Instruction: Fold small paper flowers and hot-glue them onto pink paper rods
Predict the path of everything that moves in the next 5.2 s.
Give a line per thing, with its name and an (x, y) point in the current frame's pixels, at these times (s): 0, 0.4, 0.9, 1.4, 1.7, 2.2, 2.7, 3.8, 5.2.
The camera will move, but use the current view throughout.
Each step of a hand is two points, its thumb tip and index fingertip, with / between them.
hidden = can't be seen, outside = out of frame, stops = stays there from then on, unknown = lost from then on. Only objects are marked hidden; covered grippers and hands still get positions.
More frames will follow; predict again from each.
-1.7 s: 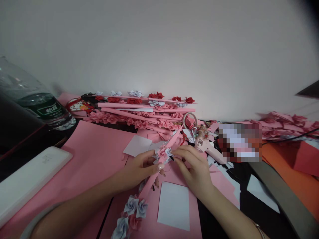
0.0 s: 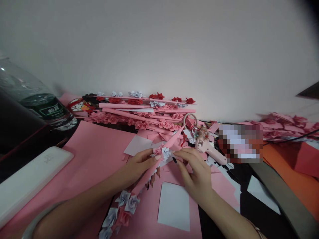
pink paper rod with white and pink flowers: (141, 184) (140, 185) (140, 187) (140, 188) (140, 188) (139, 190) (136, 195) (98, 154) (106, 153)
spare white paper square: (138, 146) (138, 146) (138, 146) (138, 146) (138, 146) (138, 146) (138, 146) (138, 146) (156, 161)
left hand: (161, 156)/(164, 154) (162, 158)/(165, 158) (164, 160)/(164, 162) (164, 160)/(163, 164) (164, 161)/(162, 165) (163, 161)/(163, 165) (164, 161)/(163, 164) (126, 151)/(130, 141) (155, 145)/(155, 137)
right hand: (180, 161)/(174, 156) (177, 161)/(171, 157) (175, 162)/(171, 159) (174, 162)/(170, 159) (174, 162)/(170, 159) (174, 162)/(170, 159) (174, 162)/(169, 160) (201, 158)/(192, 152) (185, 153)/(180, 156)

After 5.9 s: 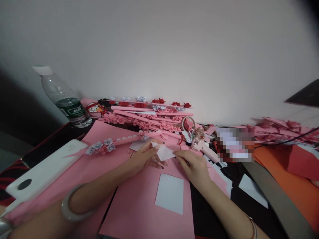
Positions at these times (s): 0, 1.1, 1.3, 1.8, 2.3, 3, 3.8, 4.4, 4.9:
white paper square for folding a flower: (170, 193) (169, 184) (174, 158) (169, 154) (166, 157) (164, 158) (168, 164) (172, 165) (173, 162)
spare white paper square: (164, 153) (159, 149) (157, 152) (157, 150) stops
left hand: (162, 147)/(163, 146) (156, 150)/(155, 135) (158, 147)/(158, 138) (168, 157)/(172, 161) (168, 161)/(171, 163) (166, 163)/(172, 162) (167, 169)/(174, 162) (168, 166)/(169, 174) (167, 174)/(166, 180)
right hand: (179, 156)/(173, 156) (166, 181)/(173, 181) (180, 153)/(178, 162) (181, 158)/(173, 144) (175, 162)/(163, 151) (172, 166)/(161, 155) (176, 164)/(172, 150) (169, 167)/(171, 172) (169, 164)/(170, 169)

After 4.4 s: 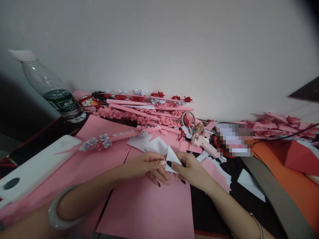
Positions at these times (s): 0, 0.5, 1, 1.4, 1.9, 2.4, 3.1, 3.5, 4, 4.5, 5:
left hand: (168, 162)/(169, 171) (167, 170)/(165, 176) (167, 168)/(164, 176) (168, 169)/(162, 173) (169, 170)/(162, 173) (170, 172)/(160, 173) (170, 171)/(162, 172) (166, 161)/(165, 166) (163, 156)/(166, 160) (163, 158)/(166, 163) (163, 159)/(167, 165)
right hand: (168, 163)/(171, 168) (168, 160)/(169, 165) (169, 160)/(171, 167) (169, 161)/(170, 166) (168, 163)/(170, 169) (171, 160)/(173, 168) (171, 159)/(171, 164) (169, 159)/(169, 163) (172, 158)/(178, 147) (172, 157)/(172, 160) (172, 158)/(173, 163)

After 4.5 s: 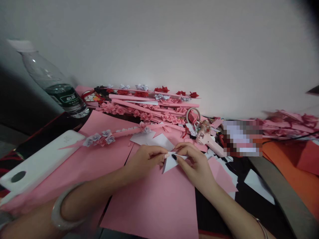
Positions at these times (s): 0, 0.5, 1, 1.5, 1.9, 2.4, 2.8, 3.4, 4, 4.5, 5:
white paper square for folding a flower: (171, 161) (171, 162) (171, 162) (171, 158) (173, 157) (171, 161) (172, 160) (175, 154) (173, 150) (175, 163) (172, 150)
left hand: (167, 156)/(171, 162) (167, 157)/(171, 163) (167, 157)/(168, 165) (167, 153)/(167, 161) (168, 154)/(171, 159) (168, 156)/(168, 162) (168, 154)/(165, 160) (171, 153)/(168, 161) (169, 152)/(166, 158) (172, 162)/(166, 168) (168, 150)/(164, 157)
right hand: (177, 156)/(177, 159) (177, 156)/(178, 162) (176, 157)/(178, 163) (177, 155)/(181, 148) (177, 153)/(179, 157) (175, 155)/(176, 159) (191, 145)/(182, 154) (177, 152)/(181, 167) (174, 155)/(181, 166) (179, 151)/(184, 160) (178, 156)/(181, 137)

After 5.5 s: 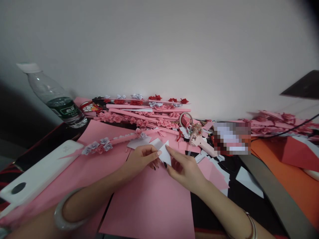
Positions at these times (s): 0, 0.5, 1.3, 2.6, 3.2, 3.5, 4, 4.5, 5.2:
left hand: (163, 152)/(160, 159) (162, 150)/(162, 156) (165, 160)/(166, 167) (162, 151)/(166, 161) (165, 163)/(169, 162) (165, 163)/(167, 161) (164, 162)/(168, 158) (161, 156)/(165, 156) (163, 160)/(168, 157)
right hand: (168, 165)/(165, 146) (171, 161)/(164, 147) (170, 155)/(169, 152) (173, 158)/(166, 147) (177, 157)/(166, 147) (179, 159)/(165, 149) (178, 159)/(163, 151) (180, 158)/(165, 147) (176, 162)/(160, 150)

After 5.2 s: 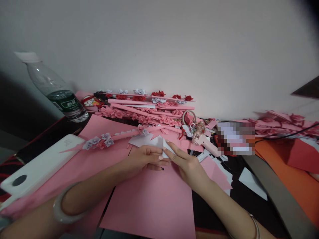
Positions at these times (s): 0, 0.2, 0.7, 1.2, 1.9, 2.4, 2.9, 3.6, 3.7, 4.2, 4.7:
white paper square for folding a flower: (166, 150) (166, 150) (166, 150) (166, 150) (166, 151) (169, 155) (173, 158) (172, 160) (171, 160) (169, 158) (165, 149)
left hand: (165, 158)/(170, 155) (165, 157)/(171, 157) (165, 156)/(170, 156) (165, 156)/(171, 156) (165, 157)/(170, 157) (167, 160)/(170, 148) (167, 167)/(173, 153) (169, 170)/(167, 173) (169, 169)/(165, 174) (168, 161)/(159, 166) (164, 152)/(156, 158)
right hand: (178, 160)/(163, 148) (177, 160)/(162, 149) (176, 161)/(162, 149) (176, 161)/(162, 149) (176, 162)/(162, 151) (175, 156)/(172, 145) (170, 158)/(169, 164) (168, 161)/(169, 168) (167, 161)/(169, 168) (171, 155)/(176, 168) (173, 153)/(180, 169)

